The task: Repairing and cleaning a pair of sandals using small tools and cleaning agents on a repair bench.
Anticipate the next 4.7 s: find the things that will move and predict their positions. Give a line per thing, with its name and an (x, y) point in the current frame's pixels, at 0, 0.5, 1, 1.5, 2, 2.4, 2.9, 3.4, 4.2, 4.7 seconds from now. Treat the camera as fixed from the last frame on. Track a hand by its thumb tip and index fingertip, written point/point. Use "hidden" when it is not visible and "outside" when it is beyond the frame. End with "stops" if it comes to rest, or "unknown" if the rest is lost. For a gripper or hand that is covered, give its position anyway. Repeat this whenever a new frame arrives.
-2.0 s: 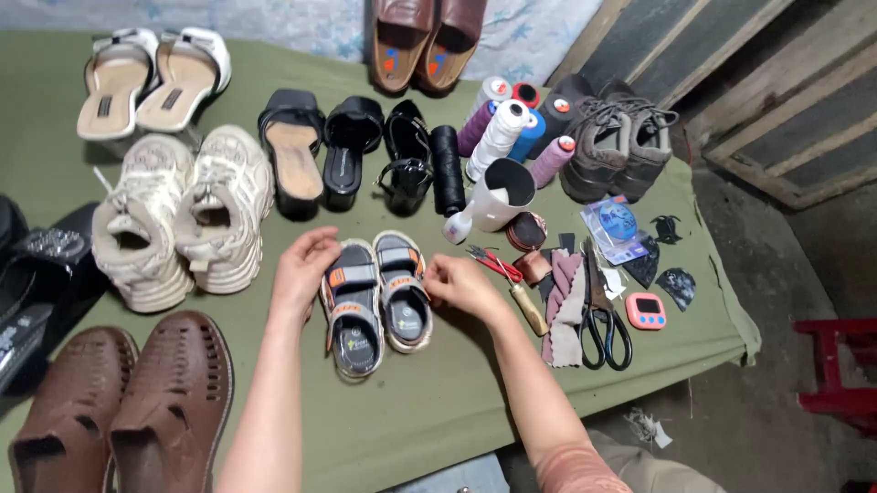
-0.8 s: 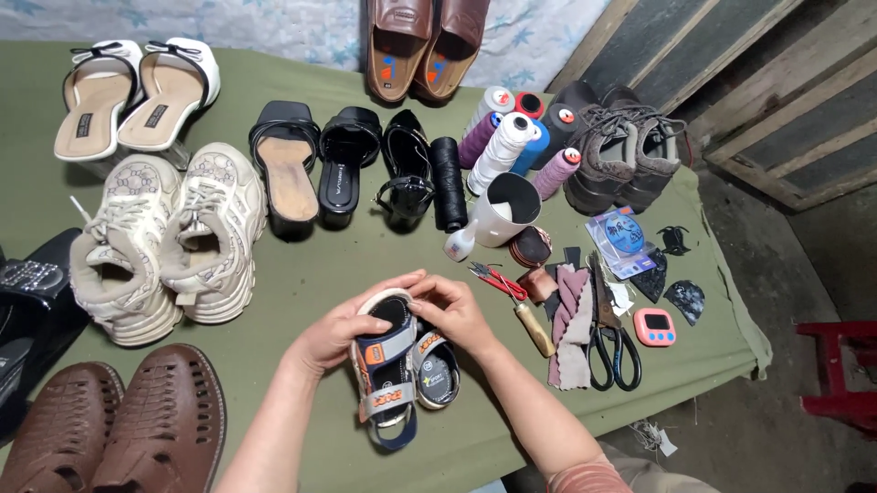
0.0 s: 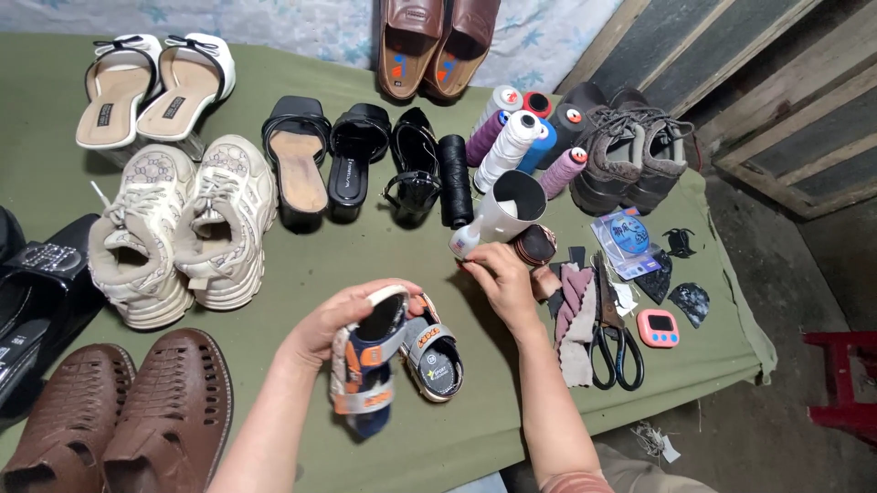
grey, navy and orange child's sandal: (369, 359) (363, 354) (378, 368) (375, 369) (376, 374) (376, 372) (405, 372) (392, 369) (380, 370) (382, 371)
red-handled thread snips: (457, 279) (421, 281) (423, 319) (426, 310) (436, 319) (435, 317) (449, 284) (435, 317) (422, 315) (417, 309)
left hand: (371, 309)/(420, 291) (371, 268)/(411, 281) (392, 281)/(411, 303) (394, 282)/(415, 301) (403, 286)/(423, 307) (397, 284)/(414, 303) (413, 283)/(426, 310) (403, 277)/(414, 308) (395, 287)/(414, 290) (401, 292)/(425, 300)
right hand: (465, 264)/(464, 259) (424, 282)/(411, 278) (417, 326)/(396, 293) (424, 318)/(402, 295) (428, 331)/(406, 305) (426, 329)/(404, 303) (461, 254)/(451, 227) (406, 306)/(406, 305) (421, 324)/(406, 298) (403, 317)/(398, 284)

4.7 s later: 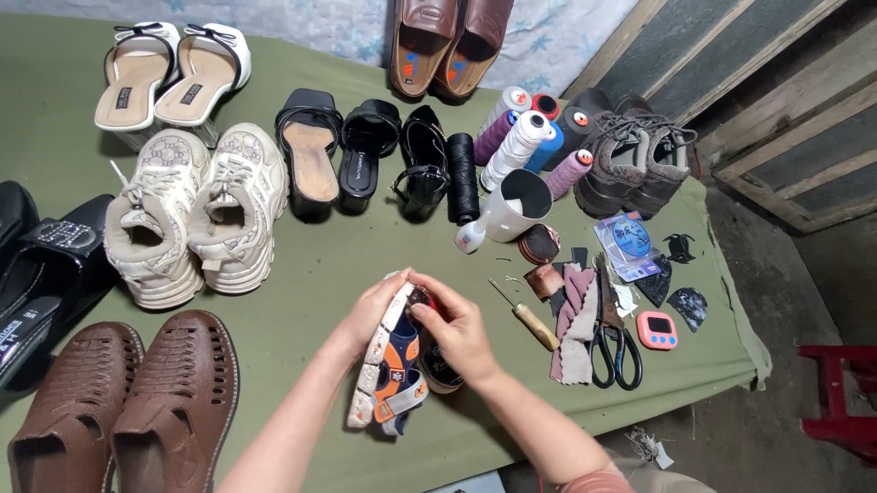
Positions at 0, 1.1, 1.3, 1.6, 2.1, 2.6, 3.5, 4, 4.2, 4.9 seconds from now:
grey, navy and orange child's sandal: (388, 360) (389, 366) (388, 363) (389, 365) (390, 365) (388, 362) (376, 370) (382, 368) (391, 318) (409, 321)
red-handled thread snips: (428, 297) (462, 313) (439, 305) (440, 307) (439, 307) (452, 303) (430, 301) (464, 287) (471, 289) (469, 312)
left hand: (408, 284)/(431, 293) (408, 282)/(423, 282) (406, 281)/(421, 280) (408, 281)/(423, 280) (407, 282)/(426, 286) (411, 277)/(424, 283) (415, 280)/(415, 309) (394, 365)/(422, 314) (407, 338)/(419, 265) (432, 347)/(441, 265)
right hand: (411, 307)/(408, 275) (431, 309)/(435, 307) (436, 313)/(424, 292) (433, 316)/(424, 293) (430, 316)/(419, 294) (414, 317)/(426, 272) (404, 304)/(402, 290) (445, 302)/(450, 272) (457, 299)/(453, 265) (459, 322)/(444, 278)

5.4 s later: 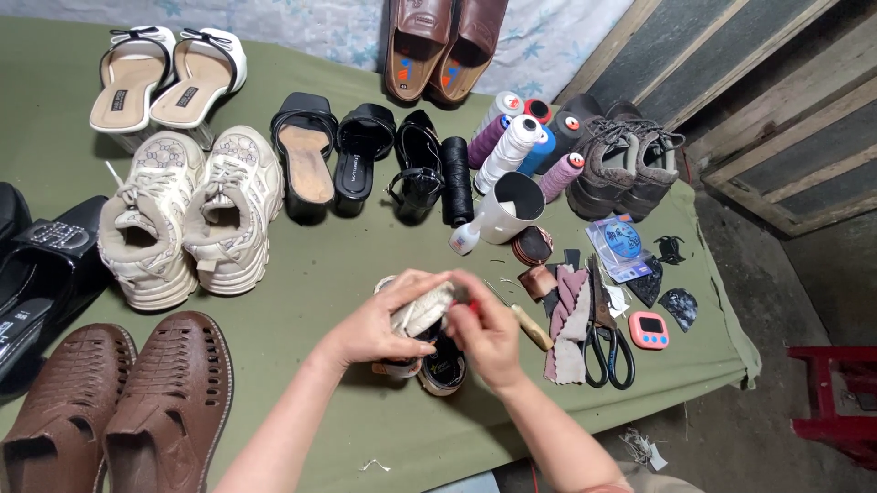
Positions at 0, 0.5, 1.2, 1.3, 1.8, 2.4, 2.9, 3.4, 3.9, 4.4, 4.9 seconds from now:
grey, navy and orange child's sandal: (410, 326) (407, 326) (404, 330) (402, 331) (395, 335) (400, 336) (386, 332) (388, 336) (388, 340) (382, 348) (380, 343)
red-handled thread snips: (470, 305) (469, 312) (466, 314) (460, 304) (463, 303) (453, 288) (491, 268) (531, 225) (445, 260) (449, 260) (470, 286)
left hand: (434, 351)/(450, 270) (426, 356)/(442, 277) (423, 355)/(443, 279) (419, 352)/(441, 277) (407, 345)/(434, 279) (414, 345)/(437, 276) (402, 344)/(435, 282) (395, 332)/(429, 273) (402, 325)/(433, 283) (411, 311)/(423, 298) (394, 299)/(411, 299)
right hand: (454, 306)/(454, 272) (462, 323)/(450, 283) (447, 319)/(454, 280) (450, 310)/(466, 270) (455, 313)/(442, 275) (448, 296)/(452, 255) (457, 277)/(465, 256) (501, 214)/(505, 231) (425, 272)/(430, 271) (429, 270)/(434, 273) (435, 299)/(436, 291)

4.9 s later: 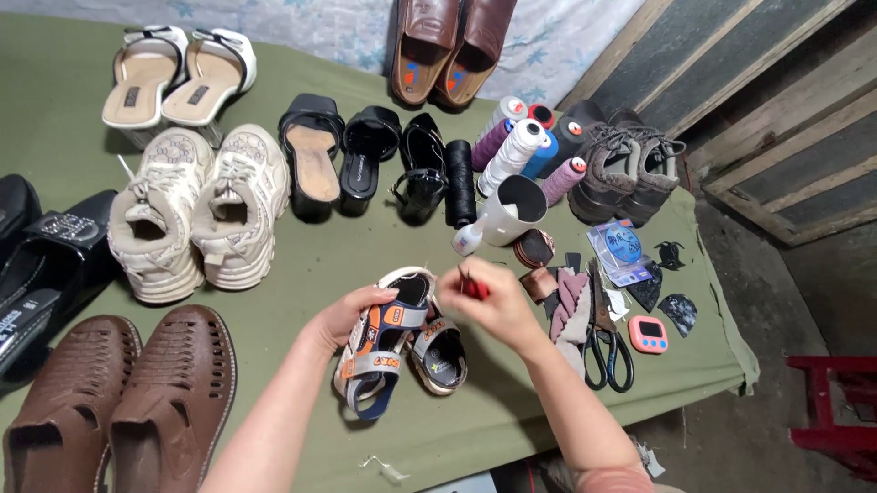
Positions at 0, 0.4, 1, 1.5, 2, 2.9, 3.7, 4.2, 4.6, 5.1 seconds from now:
grey, navy and orange child's sandal: (382, 342) (387, 344) (392, 347) (400, 345) (395, 339) (396, 315) (400, 319) (400, 318) (402, 299) (405, 299)
red-handled thread snips: (473, 286) (429, 279) (475, 282) (491, 310) (515, 339) (483, 347) (482, 324) (501, 328) (489, 330) (481, 329)
left hand: (397, 298)/(414, 299) (400, 286)/(422, 303) (414, 310)/(440, 279) (398, 329)/(439, 287) (401, 328)/(416, 294) (414, 311)/(417, 295) (420, 313)/(422, 294) (416, 306)/(419, 289) (409, 285)/(415, 261) (406, 289)/(417, 265)
right hand: (438, 298)/(439, 291) (420, 265)/(414, 261) (443, 289)/(437, 294) (467, 325)/(457, 316) (453, 338)/(430, 299) (446, 334)/(431, 283) (447, 327)/(434, 282) (429, 302)/(436, 284) (429, 289)/(429, 292) (445, 286)/(439, 293)

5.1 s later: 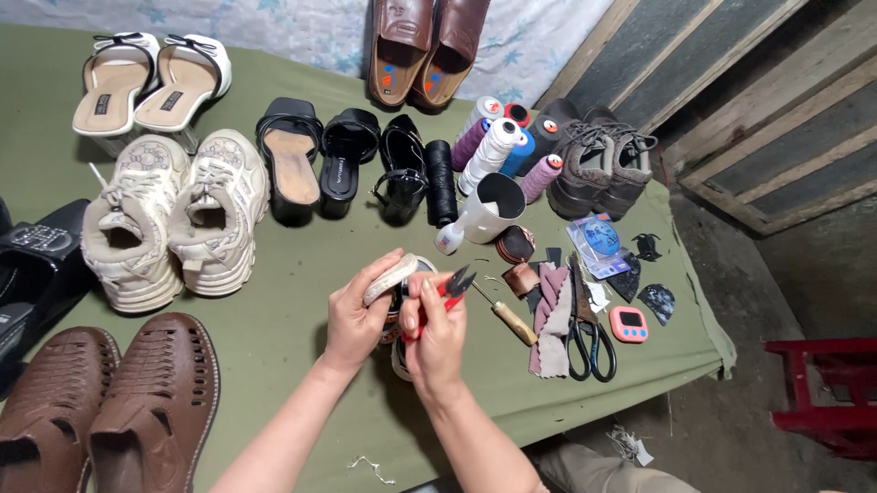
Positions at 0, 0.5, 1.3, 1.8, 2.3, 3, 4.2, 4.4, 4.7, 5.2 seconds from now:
grey, navy and orange child's sandal: (389, 294) (390, 296) (384, 290) (388, 293) (388, 293) (367, 324) (384, 349) (382, 350) (382, 346) (375, 292)
red-handled thread snips: (447, 296) (491, 321) (461, 335) (461, 335) (461, 335) (471, 321) (426, 281) (439, 280) (432, 291) (466, 299)
left hand: (390, 284)/(399, 260) (388, 289)/(398, 263) (385, 274)/(385, 256) (391, 280)/(390, 260) (390, 284)/(395, 266) (357, 256)/(366, 236) (400, 285)/(411, 279) (399, 286)/(411, 280) (395, 280)/(407, 277) (376, 274)/(377, 259)
right hand: (428, 281)/(422, 287) (458, 307)/(461, 299) (616, 403)/(622, 408) (466, 315)/(465, 302) (432, 272)/(423, 285) (473, 327)/(480, 314) (434, 297)/(435, 279) (432, 292)/(439, 261) (420, 285)/(417, 283) (466, 302)/(451, 279)

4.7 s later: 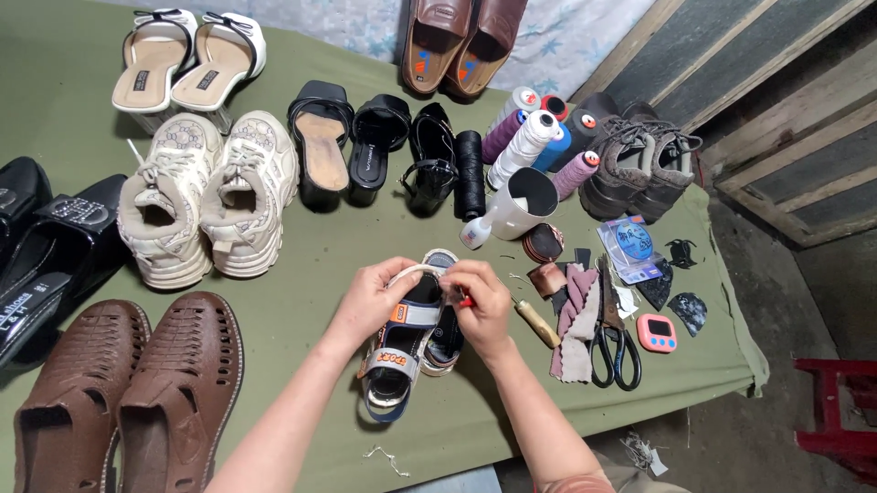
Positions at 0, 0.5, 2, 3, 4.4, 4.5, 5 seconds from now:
grey, navy and orange child's sandal: (400, 342) (398, 289) (427, 305) stops
red-handled thread snips: (466, 300) (503, 313) (501, 361) (539, 341) (519, 319) (503, 341) (498, 348)
left hand: (418, 276)/(429, 273) (400, 271)/(402, 255) (432, 303)/(438, 289) (428, 301)/(435, 290) (431, 300)/(440, 282) (427, 305)/(437, 285) (426, 300)/(431, 281)
right hand: (443, 282)/(440, 281) (490, 304)/(475, 279) (466, 331)/(454, 271) (527, 304)/(549, 252) (480, 278)/(471, 308) (466, 308)/(461, 329) (470, 324)/(465, 270)

